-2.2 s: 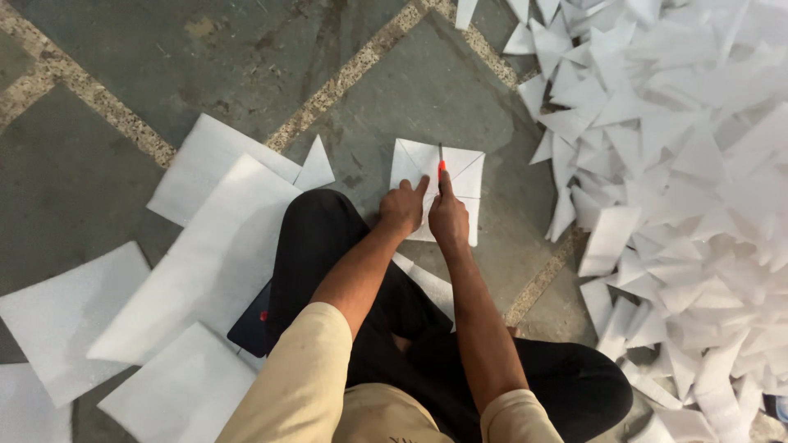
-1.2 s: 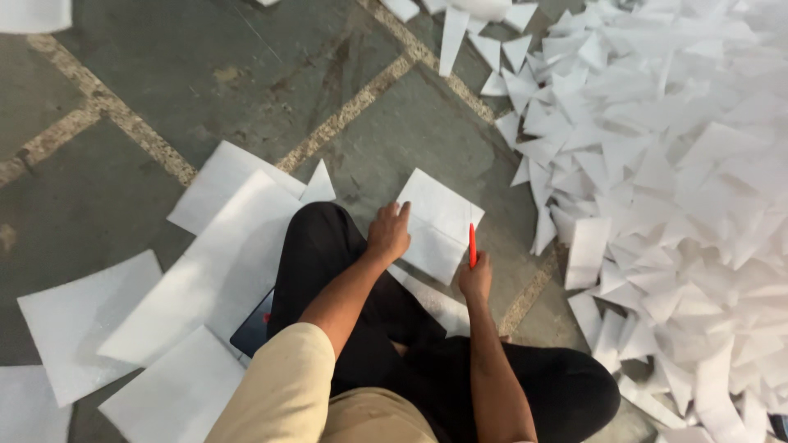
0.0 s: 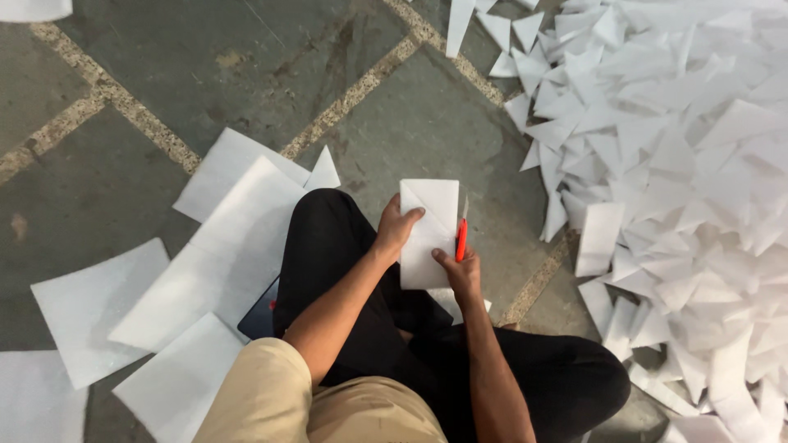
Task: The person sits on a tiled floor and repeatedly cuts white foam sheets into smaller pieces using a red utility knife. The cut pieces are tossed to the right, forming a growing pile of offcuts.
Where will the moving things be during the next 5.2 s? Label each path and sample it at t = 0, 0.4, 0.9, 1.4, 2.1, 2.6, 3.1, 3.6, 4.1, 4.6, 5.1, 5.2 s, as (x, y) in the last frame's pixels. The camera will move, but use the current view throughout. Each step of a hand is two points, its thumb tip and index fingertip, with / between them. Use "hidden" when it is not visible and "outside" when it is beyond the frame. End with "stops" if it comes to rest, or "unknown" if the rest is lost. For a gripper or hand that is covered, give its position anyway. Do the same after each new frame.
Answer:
red utility knife: (462, 237) (444, 251) (448, 251) (488, 245) (597, 246) (673, 286) (615, 238) (540, 222) (532, 226) (518, 236) (572, 246) (581, 246)
scored white foam square: (428, 234) (420, 261) (427, 254) (458, 280) (496, 299) hidden hidden hidden hidden hidden hidden hidden
white foam square: (39, 399) (39, 399) (39, 399) (39, 399) (39, 399) (39, 399) (39, 399) (39, 399) (89, 307) (241, 151) (513, 215) (522, 215)
left hand: (422, 211)/(419, 197) (421, 274)/(429, 242) (426, 265)/(421, 240) (452, 284)/(451, 227) (495, 313)/(510, 257) (778, 175)/outside (409, 175)/(381, 131) (140, 314)/(71, 345) (186, 267)/(122, 273) (220, 144)/(193, 127) (468, 197)/(470, 178) (486, 197)/(484, 182)
right hand: (435, 252)/(437, 244) (425, 268)/(447, 243) (433, 267)/(451, 247) (479, 255)/(491, 248) (590, 251)/(597, 245) (658, 271)/(661, 262) (590, 252)/(603, 237) (524, 235)/(540, 216) (505, 247)/(521, 229) (512, 252)/(519, 247) (544, 238)/(546, 242) (551, 239)/(559, 237)

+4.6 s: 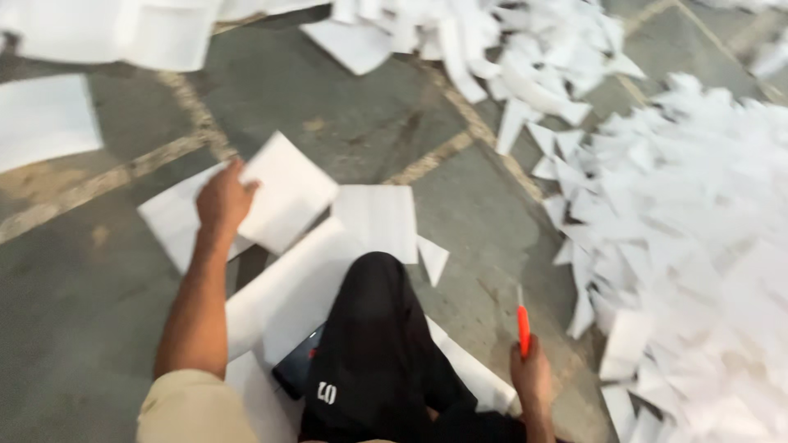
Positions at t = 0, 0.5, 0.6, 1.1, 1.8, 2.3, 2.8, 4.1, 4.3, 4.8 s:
red utility knife: (523, 329) (582, 350) (590, 352) (614, 346) (583, 343) (566, 327) (591, 337) (470, 227) (469, 260) (472, 338)
white foam square: (283, 192) (526, 306) (534, 308) (552, 298) (531, 316) (503, 325) (466, 271) (466, 258) (467, 256) (464, 262)
white foam square: (376, 220) (376, 220) (376, 220) (355, 200) (359, 209) stops
small white foam triangle: (431, 258) (431, 258) (431, 258) (431, 250) (723, 272) hidden hidden hidden hidden hidden
left hand: (259, 182)/(240, 161) (485, 279)/(489, 261) (502, 282)/(500, 268) (407, 251)/(416, 223) (647, 255)/(680, 208) (490, 280)/(486, 292) (436, 267)/(411, 257) (447, 267)/(455, 245) (445, 270)/(455, 244) (446, 280)/(444, 275)
right hand: (516, 344)/(524, 340) (554, 336)/(554, 340) (560, 338)/(568, 338) (582, 334)/(597, 333) (561, 337)/(563, 337) (553, 333)/(533, 329) (562, 337)/(568, 331) (468, 246)/(472, 226) (471, 287)/(474, 260) (474, 373)/(479, 339)

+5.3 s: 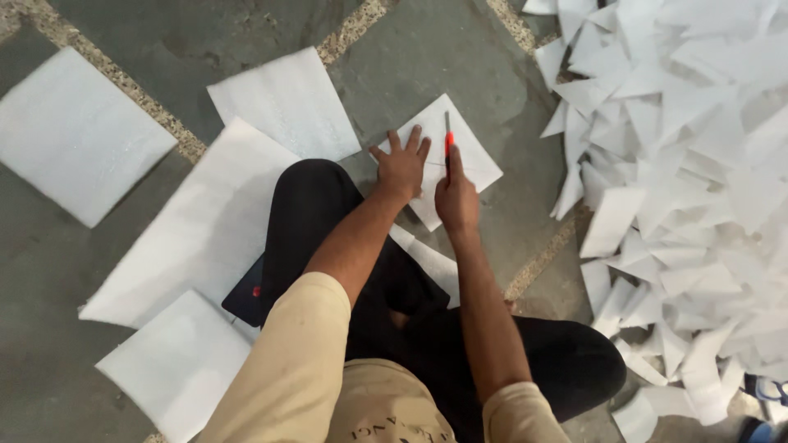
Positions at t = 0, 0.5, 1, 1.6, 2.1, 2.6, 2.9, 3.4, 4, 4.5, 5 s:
red utility knife: (449, 143) (448, 132) (440, 260) (444, 146) (435, 241) (439, 219) (442, 161) (442, 147) (493, 191) (511, 210) (486, 202)
white foam square: (438, 161) (440, 156) (446, 160) (439, 166) (439, 166) (437, 159) (434, 160) (438, 160) (450, 174) (464, 203) (461, 196)
left hand: (418, 197)/(427, 138) (419, 190)/(429, 136) (422, 195)/(421, 146) (416, 195)/(419, 145) (417, 197)/(418, 147) (417, 185)/(417, 154) (415, 180)/(424, 141) (415, 171)/(425, 141) (413, 175)/(428, 152) (451, 190)/(442, 165) (452, 198)/(445, 181)
right hand: (448, 179)/(456, 143) (451, 166)/(452, 134) (442, 297)/(448, 261) (443, 183)/(450, 148) (435, 279)/(441, 243) (439, 256)/(449, 220) (442, 198)/(450, 162) (443, 181)/(446, 147) (481, 215)/(487, 209) (485, 214)/(485, 215) (465, 214)/(459, 205)

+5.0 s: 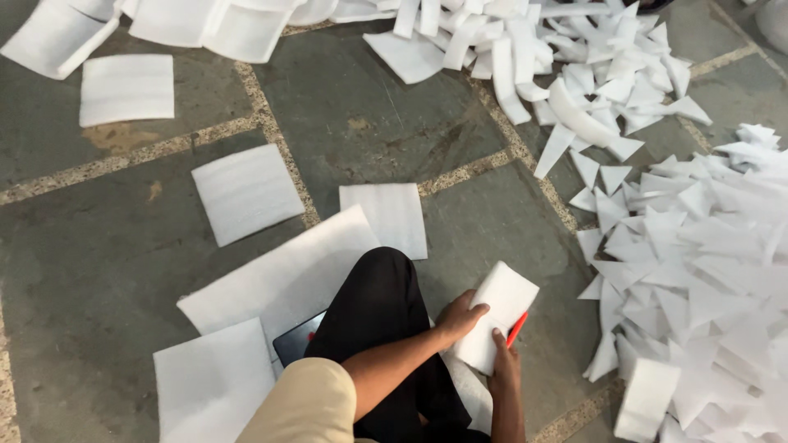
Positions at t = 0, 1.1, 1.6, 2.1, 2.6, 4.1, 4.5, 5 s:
red utility knife: (516, 329) (498, 350) (543, 353) (581, 433) outside (533, 366) (497, 290) (339, 71)
white foam square: (495, 315) (473, 352) (480, 344) (459, 411) hidden hidden hidden hidden
white foam square: (388, 217) (388, 217) (388, 217) (388, 217) (388, 217) (368, 183) (330, 240) (330, 240)
left hand: (488, 310)/(483, 298) (459, 360)/(467, 328) (478, 341)/(473, 310) (455, 424)/(497, 385) outside (323, 177)/(316, 165) (233, 216)/(208, 192) (250, 239)/(226, 204)
right hand: (497, 334)/(491, 328) (471, 362)/(482, 351) (521, 353)/(524, 373) (568, 428)/(563, 415) outside/(576, 434) (511, 376)/(518, 366) (482, 303)/(490, 306) (327, 91)/(328, 80)

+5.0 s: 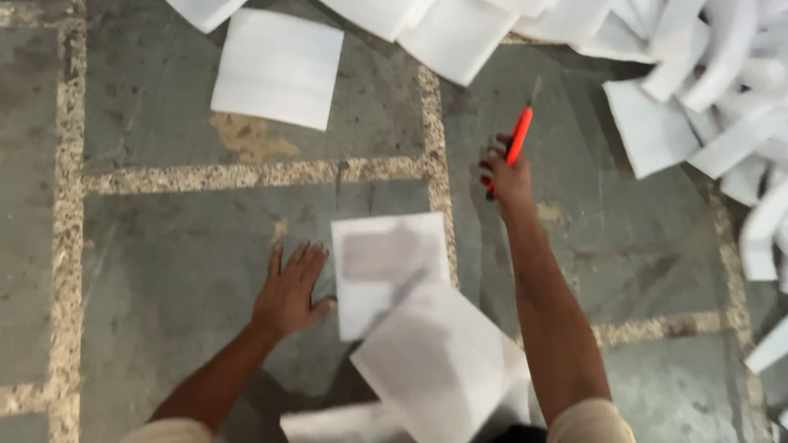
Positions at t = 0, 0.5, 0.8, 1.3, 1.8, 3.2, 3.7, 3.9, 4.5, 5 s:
red utility knife: (520, 135) (489, 59) (476, 161) (472, 408) outside outside outside outside outside (576, 433)
white foam square: (437, 362) (437, 362) (437, 362) hidden hidden outside outside outside (539, 425) (529, 430)
bunch of white foam sheets: (468, 27) (435, 0) (350, 61) (297, 298) (352, 396) (376, 301) stops
left hand: (333, 301)/(322, 249) (332, 314)/(319, 264) (332, 310)/(319, 264) (317, 364)/(317, 317) outside outside outside outside (507, 442)/(542, 407) (513, 426)/(537, 408)
right hand: (493, 155)/(499, 138) (458, 76)/(466, 73) (447, 176)/(453, 170) (438, 425)/(446, 400) outside outside outside outside outside outside/(582, 439)

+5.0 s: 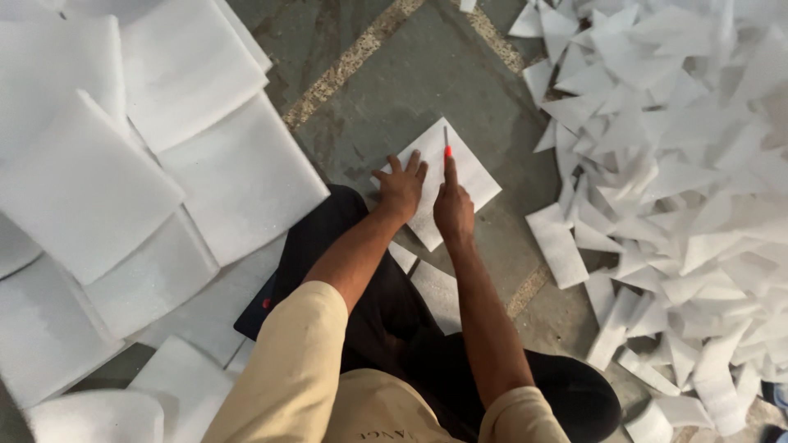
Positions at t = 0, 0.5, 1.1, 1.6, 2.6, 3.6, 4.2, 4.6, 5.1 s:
red utility knife: (448, 154) (448, 135) (442, 278) (445, 176) (435, 282) (439, 205) (436, 259) (442, 178) (442, 174)
left hand: (412, 190)/(423, 162) (421, 180)/(428, 157) (415, 206)/(419, 176) (416, 218)/(423, 162) (421, 217)/(422, 166) (420, 222)/(419, 167) (413, 200)/(418, 181) (410, 208)/(425, 168) (413, 201)/(428, 169)
right hand: (443, 186)/(454, 153) (447, 164)/(451, 136) (443, 317)/(449, 278) (445, 215)/(452, 178) (439, 320)/(443, 281) (441, 240)/(442, 202) (434, 294)/(445, 259) (441, 214)/(450, 180) (441, 211)/(448, 177)

